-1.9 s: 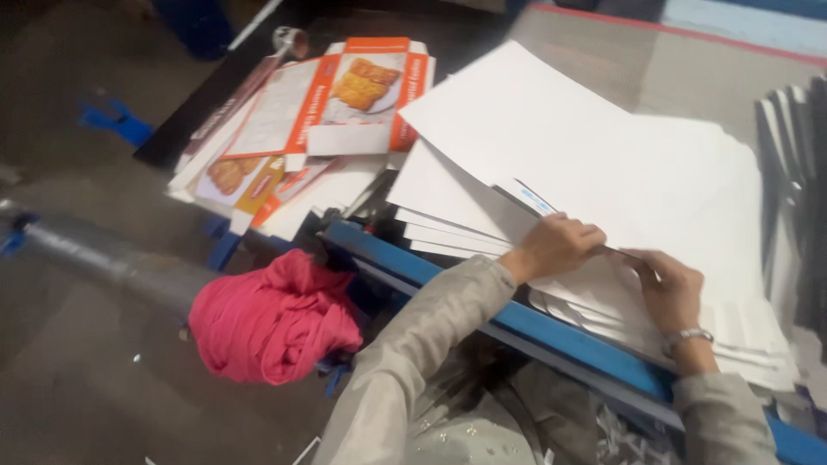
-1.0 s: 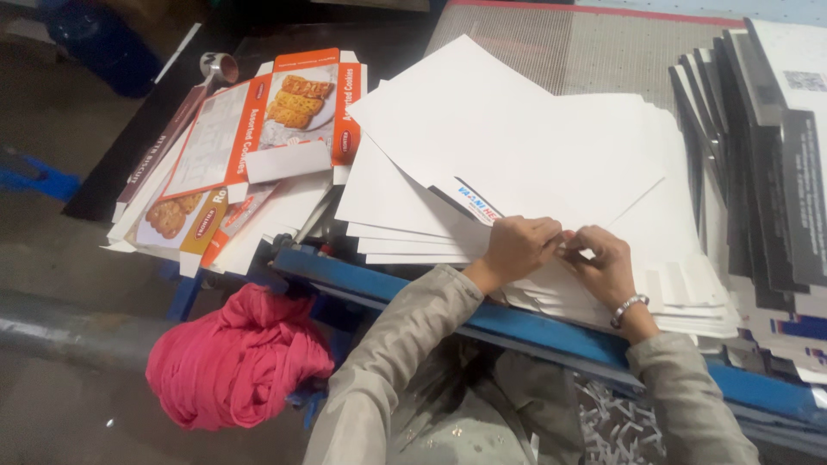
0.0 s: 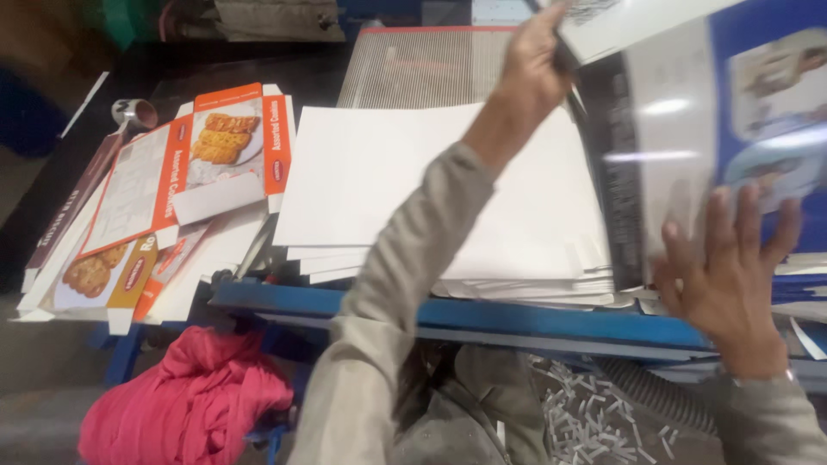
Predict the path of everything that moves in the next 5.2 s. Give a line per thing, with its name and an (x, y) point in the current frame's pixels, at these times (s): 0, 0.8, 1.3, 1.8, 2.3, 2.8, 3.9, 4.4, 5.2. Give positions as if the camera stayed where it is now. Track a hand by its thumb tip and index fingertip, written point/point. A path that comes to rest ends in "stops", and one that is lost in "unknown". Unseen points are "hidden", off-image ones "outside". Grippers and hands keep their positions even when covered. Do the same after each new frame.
white and blue printed folder sheet: (717, 142) (742, 133) (724, 144) stops
white and blue printed folder sheet: (433, 187) (433, 187) (433, 187) (416, 174) (399, 155) stops
left hand: outside (516, 205)/(507, 191) (502, 271)/(491, 223) (520, 253)/(517, 247) (494, 235)/(496, 230) (494, 238)/(496, 238) (494, 230)/(492, 227) (503, 231)/(500, 226) (485, 226)/(476, 203)
right hand: (643, 266)/(666, 225) (754, 230)/(726, 197) (636, 279)/(661, 211) (544, 234)/(541, 230) (501, 227)/(501, 217) (501, 232)/(498, 223) (570, 248)/(577, 237) (557, 265)/(556, 256) (522, 232)/(526, 227)

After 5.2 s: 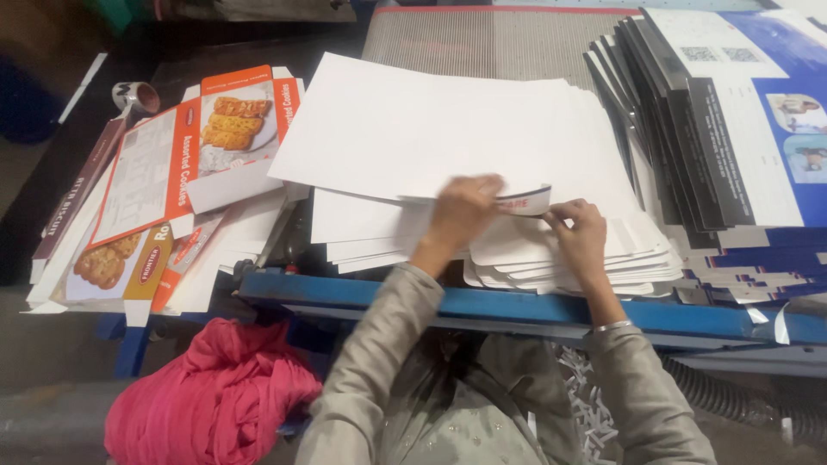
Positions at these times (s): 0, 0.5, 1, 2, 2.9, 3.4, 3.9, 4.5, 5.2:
white and blue printed folder sheet: (424, 139) (439, 139) (425, 149) (426, 144) (450, 138) (461, 146) (701, 63) outside (768, 117)
left hand: (511, 211)/(501, 188) (496, 195)/(473, 156) (489, 201)/(474, 157) (518, 217)/(519, 168) (516, 215)/(521, 198) (432, 189)/(429, 184) outside (660, 141)/(636, 160) (484, 204)/(486, 201)
right hand: (546, 216)/(550, 211) (568, 221)/(565, 219) (445, 223)/(453, 174) (497, 192)/(505, 146) (535, 220)/(531, 200) (586, 193)/(597, 184) (630, 233)/(709, 220) (782, 196)/(776, 179) (555, 291)/(556, 270)

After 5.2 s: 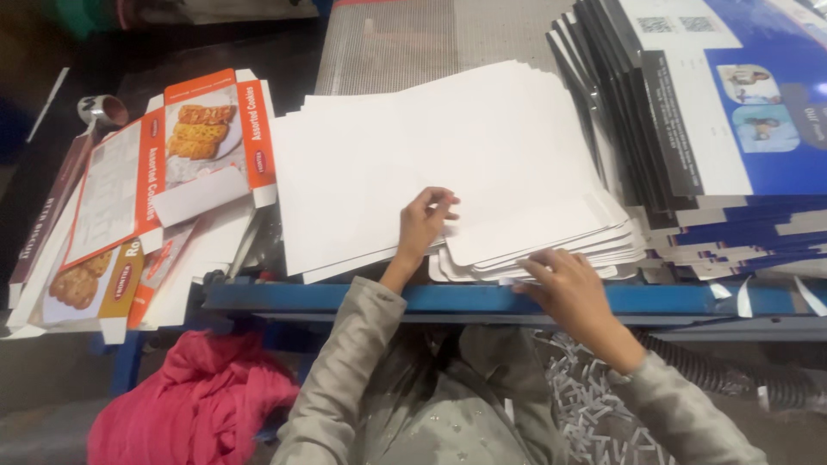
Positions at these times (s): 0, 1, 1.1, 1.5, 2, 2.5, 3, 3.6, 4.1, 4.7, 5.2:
white and blue printed folder sheet: (426, 174) (426, 174) (428, 170) (397, 155) (370, 149) (363, 145) (364, 149) (365, 149) (371, 149) (389, 148) (385, 147)
left hand: (450, 202)/(453, 198) (493, 294)/(478, 221) (485, 294)/(471, 223) (489, 252)/(475, 226) (485, 215)/(485, 211) (486, 221)/(490, 215) (482, 219)/(489, 209) (490, 218)/(490, 216) (496, 215)/(496, 210) (461, 195)/(434, 182) (455, 188)/(441, 150)
right hand: (522, 287)/(521, 265) (566, 249)/(593, 217) (563, 267)/(580, 238) (522, 216)/(535, 216) (494, 212)/(496, 205) (519, 206)/(513, 196) (491, 213)/(490, 206) (640, 271)/(641, 267) (527, 236)/(531, 222) (533, 195)/(541, 191) (513, 189)/(514, 161)

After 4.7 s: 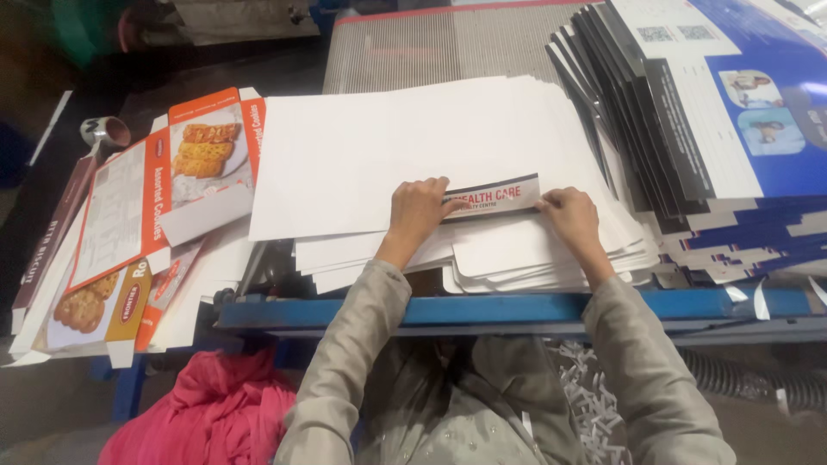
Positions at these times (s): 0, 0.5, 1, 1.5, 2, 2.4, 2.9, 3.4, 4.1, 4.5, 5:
white and blue printed folder sheet: (394, 161) (390, 160) (391, 164) (395, 163) (399, 166) (405, 163) (396, 163) (417, 166) (639, 74) (768, 54) (732, 92)
left hand: (468, 205)/(441, 193) (461, 198)/(446, 162) (464, 202)/(451, 165) (496, 206)/(474, 160) (491, 191)/(483, 155) (468, 190)/(455, 167) (431, 205)/(411, 177) (483, 225)/(483, 216) outside (648, 88)/(601, 94) (489, 205)/(480, 194)
right hand: (538, 202)/(545, 198) (518, 196)/(518, 169) (457, 179)/(467, 137) (475, 181)/(484, 142) (474, 165)/(478, 127) (499, 191)/(492, 168) (496, 253)/(502, 222) (545, 223)/(526, 216) (596, 225)/(658, 180) (770, 154)/(754, 140) (760, 183)/(735, 163)

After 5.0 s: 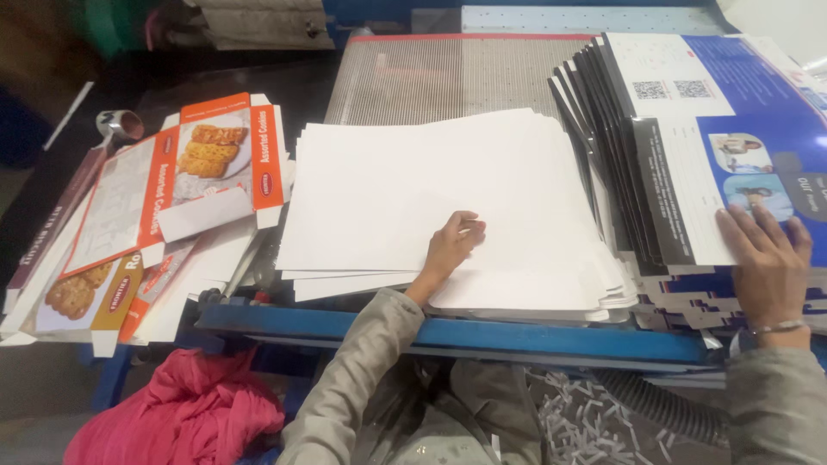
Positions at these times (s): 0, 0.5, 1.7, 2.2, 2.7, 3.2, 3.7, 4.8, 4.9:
white and blue printed folder sheet: (730, 149) (709, 148) stops
white and blue printed folder sheet: (433, 200) (433, 200) (368, 182) (368, 179) (366, 174) (364, 174) (371, 174) (364, 186) (364, 188)
left hand: (481, 231)/(474, 219) (505, 292)/(482, 242) (490, 243)/(492, 236) (492, 247)/(496, 239) (497, 237)/(495, 234) (494, 244)/(501, 238) (497, 243)/(496, 238) (494, 239)/(489, 238) (492, 232)/(485, 232)
right hand: (749, 242)/(726, 219) (621, 301)/(623, 237) (507, 238)/(508, 231) (515, 234)/(513, 229) (504, 232)/(503, 224) (506, 236)/(506, 228) (506, 235)/(506, 226) (527, 240)/(530, 238) (585, 273)/(585, 272)

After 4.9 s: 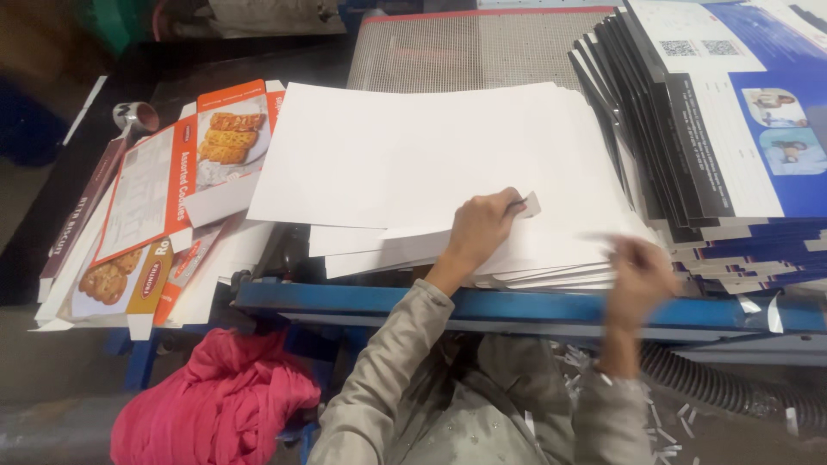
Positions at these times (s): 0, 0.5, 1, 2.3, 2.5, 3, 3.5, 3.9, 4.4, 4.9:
white and blue printed folder sheet: (394, 161) (397, 159) (411, 163) (411, 162) (409, 172) (409, 161) (401, 151) (473, 137) (720, 57) outside
left hand: (525, 203)/(517, 204) (535, 202)/(525, 203) (492, 210)/(476, 196) (481, 209)/(483, 179) (477, 210)/(484, 181) (467, 208)/(463, 181) (472, 219)/(466, 201) (430, 166)/(436, 150) outside (600, 113)/(594, 128)
right hand: (620, 241)/(620, 240) (556, 234)/(561, 224) (554, 217)/(561, 214) (478, 219)/(488, 167) (490, 179)/(500, 136) (509, 229)/(507, 193) (524, 221)/(514, 212) (639, 137)/(643, 122) (631, 247)/(675, 235) (801, 179)/(782, 161)

